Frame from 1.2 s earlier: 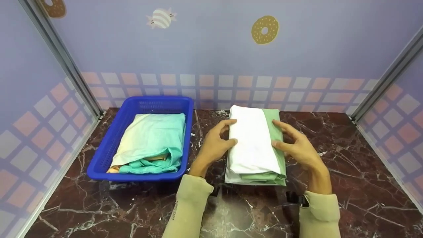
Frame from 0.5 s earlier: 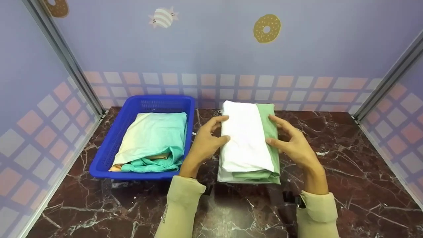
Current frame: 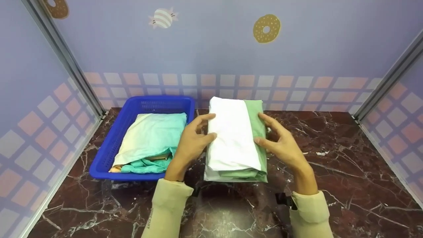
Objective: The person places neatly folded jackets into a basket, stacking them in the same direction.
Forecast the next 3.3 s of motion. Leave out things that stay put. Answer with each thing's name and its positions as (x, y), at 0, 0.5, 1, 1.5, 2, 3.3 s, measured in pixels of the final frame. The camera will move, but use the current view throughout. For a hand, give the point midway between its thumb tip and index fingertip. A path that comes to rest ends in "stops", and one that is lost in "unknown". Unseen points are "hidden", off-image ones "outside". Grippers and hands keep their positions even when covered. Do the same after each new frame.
folded white and green jacket: (236, 139) (222, 136) (208, 130) (190, 127) (173, 127) (155, 136)
left hand: (213, 123) (201, 119) (186, 113) (167, 109) (149, 108) (136, 119)
right hand: (255, 125) (240, 125) (228, 119) (211, 116) (193, 114) (170, 129)

